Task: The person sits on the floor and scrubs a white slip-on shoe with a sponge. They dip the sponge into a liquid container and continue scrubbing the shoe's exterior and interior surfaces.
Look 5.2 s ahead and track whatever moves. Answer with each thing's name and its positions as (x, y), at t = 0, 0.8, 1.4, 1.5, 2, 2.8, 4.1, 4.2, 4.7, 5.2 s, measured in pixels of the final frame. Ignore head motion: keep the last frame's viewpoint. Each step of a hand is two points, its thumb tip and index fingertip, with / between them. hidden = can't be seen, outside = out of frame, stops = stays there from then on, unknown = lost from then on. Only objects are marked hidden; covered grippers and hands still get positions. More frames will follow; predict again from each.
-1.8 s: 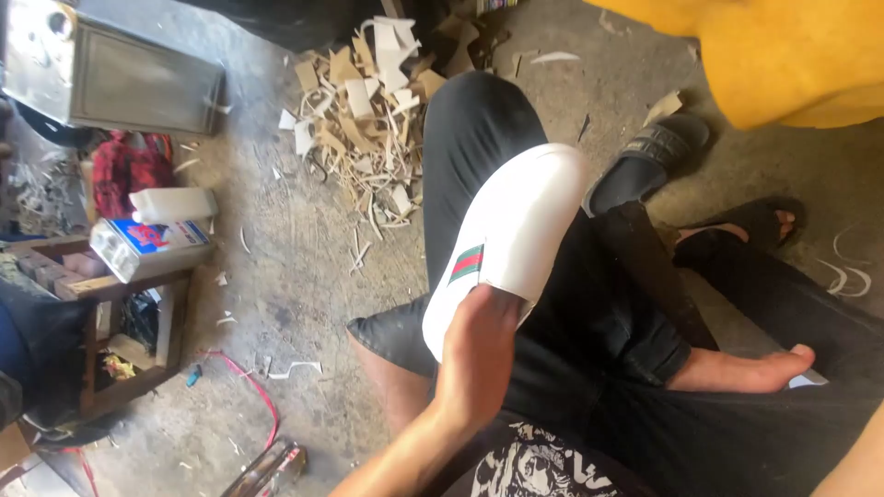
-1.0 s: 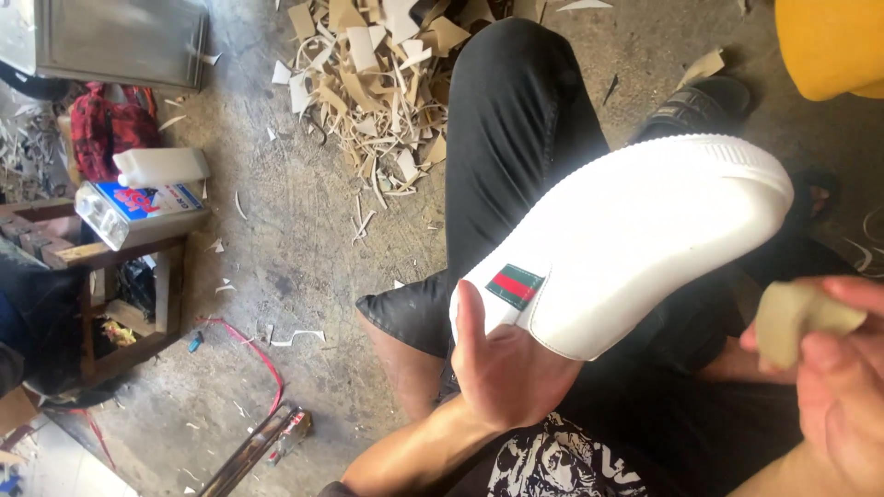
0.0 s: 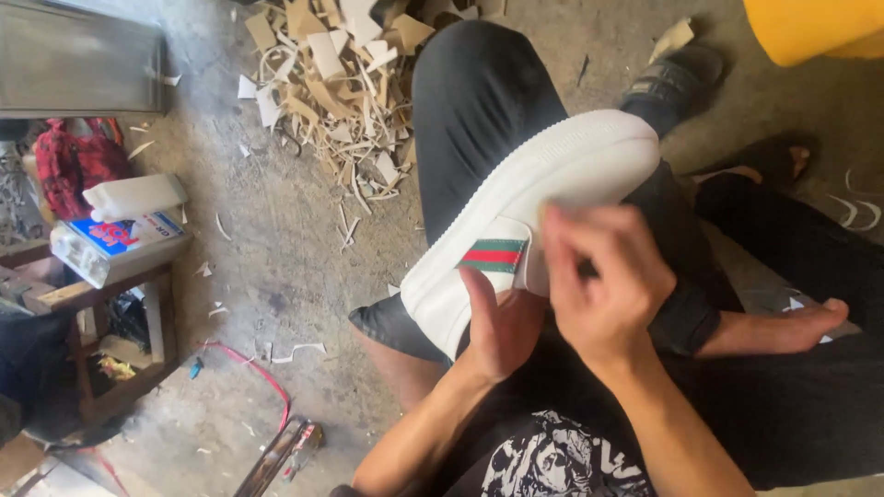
white slip-on shoe with green-red stripe: (522, 221) (524, 216) (522, 241) (548, 241) (590, 264) (548, 250) (560, 239) (556, 247) (560, 239) (562, 249)
small beige sponge: (550, 217) (556, 206) (674, 115) (693, 101) (575, 374) (512, 312) (546, 287) (585, 245) (553, 274) (534, 314)
left hand: (456, 287)/(563, 285) (444, 256)/(573, 258) (452, 261)/(558, 230) (426, 263)/(554, 217) (431, 313)/(575, 277) (459, 288)/(517, 322) (430, 241)/(568, 241) (430, 247)/(566, 239) (425, 242)/(563, 234) (429, 231)/(566, 217)
right hand: (544, 228)/(539, 230) (548, 215)/(541, 216) (614, 119)/(616, 161) (700, 110)/(716, 112) (606, 372)/(610, 346) (561, 296)/(532, 283) (570, 280)/(552, 274) (583, 278)/(563, 268) (561, 286)/(549, 277) (551, 300)/(535, 292)

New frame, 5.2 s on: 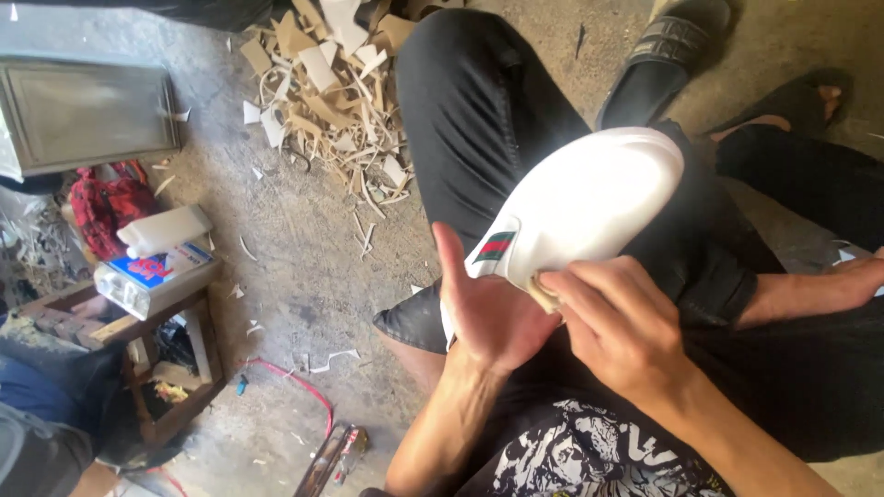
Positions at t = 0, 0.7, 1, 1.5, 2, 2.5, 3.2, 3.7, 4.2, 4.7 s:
white slip-on shoe with green-red stripe: (569, 221) (574, 217) (578, 217) (579, 215) (578, 221) (578, 209) (578, 210) (581, 210) (581, 211) (585, 203)
small beige sponge: (544, 291) (534, 286) (538, 287) (551, 288) (604, 321) (586, 269) (576, 266) (605, 238) (572, 273) (550, 291)
left hand: (428, 219)/(571, 187) (440, 226)/(577, 199) (432, 230)/(576, 204) (433, 237)/(593, 212) (426, 224)/(576, 190) (431, 227)/(580, 192) (435, 223)/(581, 196) (429, 236)/(580, 198) (424, 237)/(580, 200) (421, 226)/(580, 193)
right hand: (560, 275)/(543, 268) (559, 273)/(543, 268) (558, 274)/(543, 269) (573, 273)/(557, 267) (617, 307)/(616, 310) (600, 276)/(581, 264) (592, 257)/(594, 249) (600, 255)/(596, 271) (583, 280)/(576, 292) (559, 293)/(557, 290)

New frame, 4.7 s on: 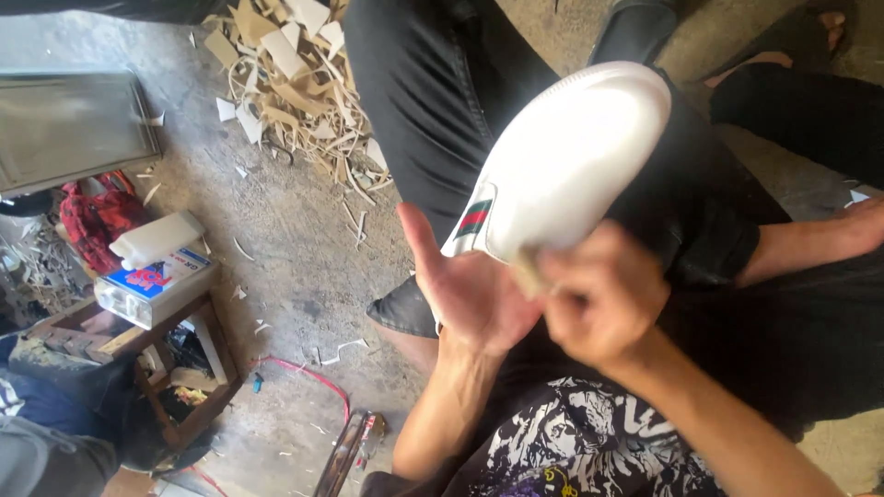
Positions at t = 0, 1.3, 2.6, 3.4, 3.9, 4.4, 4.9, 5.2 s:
white slip-on shoe with green-red stripe: (555, 177) (550, 188) (549, 197) (551, 189) (549, 181) (551, 187) stops
small beige sponge: (528, 273) (683, 127) (590, 253) (594, 219) (600, 215) (570, 256) (550, 265) (572, 261)
left hand: (386, 217)/(549, 165) (387, 219)/(533, 168) (400, 220)/(543, 172) (406, 213)/(551, 169) (404, 215)/(551, 169) (403, 206)/(545, 168) (431, 179)/(545, 165) (442, 186)/(547, 164)
right hand: (537, 275)/(535, 271) (723, 135)/(751, 151) (585, 233)/(596, 229) (574, 226)/(578, 219) (590, 221)/(591, 211) (588, 229)/(581, 222) (555, 242)/(549, 237) (569, 239)/(572, 236)

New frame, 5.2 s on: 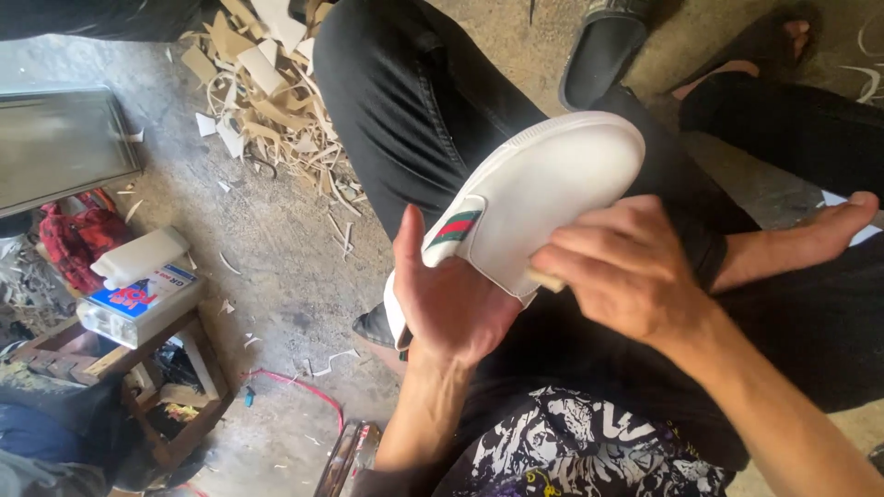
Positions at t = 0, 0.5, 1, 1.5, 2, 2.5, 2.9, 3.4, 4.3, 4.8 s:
small beige sponge: (546, 277) (546, 268) (557, 257) (560, 243) (562, 248) (521, 282) (588, 214) (563, 239) (585, 214) (576, 232)
left hand: (414, 208)/(517, 183) (418, 201)/(523, 178) (415, 204)/(528, 177) (398, 197)/(529, 181) (402, 192)/(526, 177) (404, 186)/(536, 180) (407, 187)/(517, 175) (407, 185)/(524, 180) (413, 184)/(524, 178) (417, 177)/(534, 182)
right hand: (542, 257)/(544, 253) (546, 253)/(542, 246) (551, 236)/(546, 239) (546, 249)/(535, 263) (567, 234)/(549, 245) (543, 251)/(528, 267) (589, 219)/(574, 226) (564, 246)/(558, 260) (597, 233)/(571, 240) (572, 241)/(562, 257)

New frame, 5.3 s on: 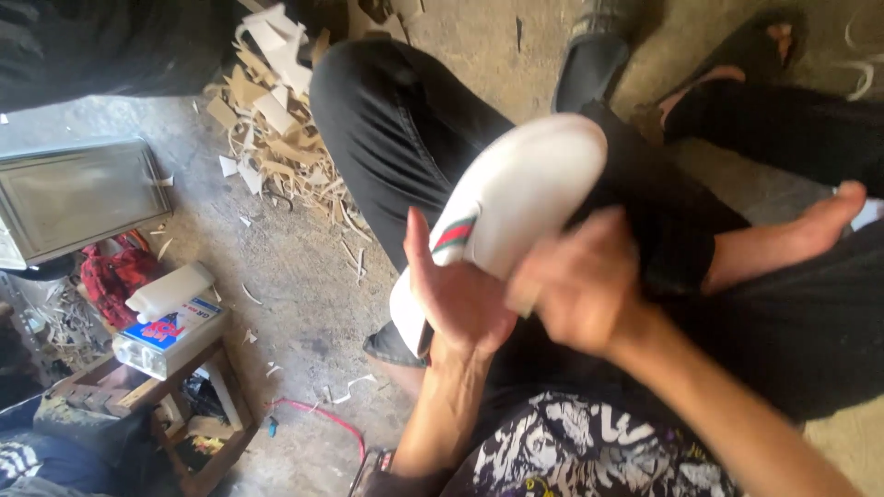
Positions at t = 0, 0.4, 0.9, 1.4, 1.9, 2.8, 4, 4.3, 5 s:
white slip-on shoe with green-red stripe: (497, 214) (501, 216) (507, 218) (516, 221) (504, 237) (516, 253) (597, 307) (632, 317) (635, 308)
small beige sponge: (522, 295) (571, 222) (832, 125) (527, 279) (545, 277) (585, 273) (767, 242) (701, 272) (594, 206)
left hand: (399, 204)/(512, 201) (399, 209)/(499, 196) (365, 229)/(480, 185) (397, 240)/(495, 199) (419, 243)/(513, 205) (545, 368)/(549, 279) (670, 451)/(671, 381) (651, 315)/(649, 285) (613, 255)/(607, 230)
right hand: (538, 267)/(521, 277) (566, 242)/(559, 252) (849, 133)/(812, 166) (566, 257)/(540, 248) (628, 172)/(606, 154) (585, 244)/(599, 236) (757, 256)/(758, 227) (697, 277)/(691, 255) (602, 206)/(578, 200)

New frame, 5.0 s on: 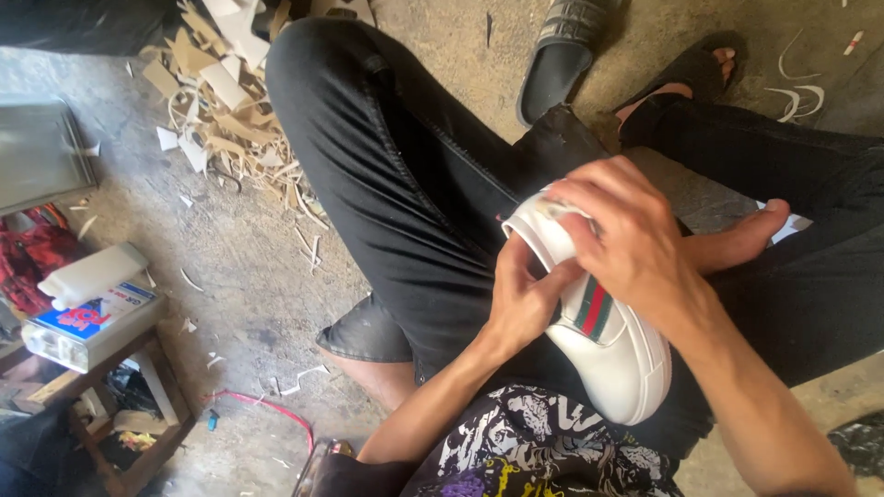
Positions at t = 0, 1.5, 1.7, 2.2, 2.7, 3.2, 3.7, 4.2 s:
white slip-on shoe with green-red stripe: (597, 311) (670, 326) (608, 359) (547, 265) stops
small beige sponge: (564, 210) (668, 146) (685, 140) outside outside outside outside outside
left hand: (578, 258)/(573, 234) (664, 340)/(634, 327) (608, 378)/(565, 380) (740, 130)/(649, 133) unknown
right hand: (571, 210)/(549, 204) (670, 146)/(665, 129) (687, 141)/(685, 124) outside outside outside outside outside

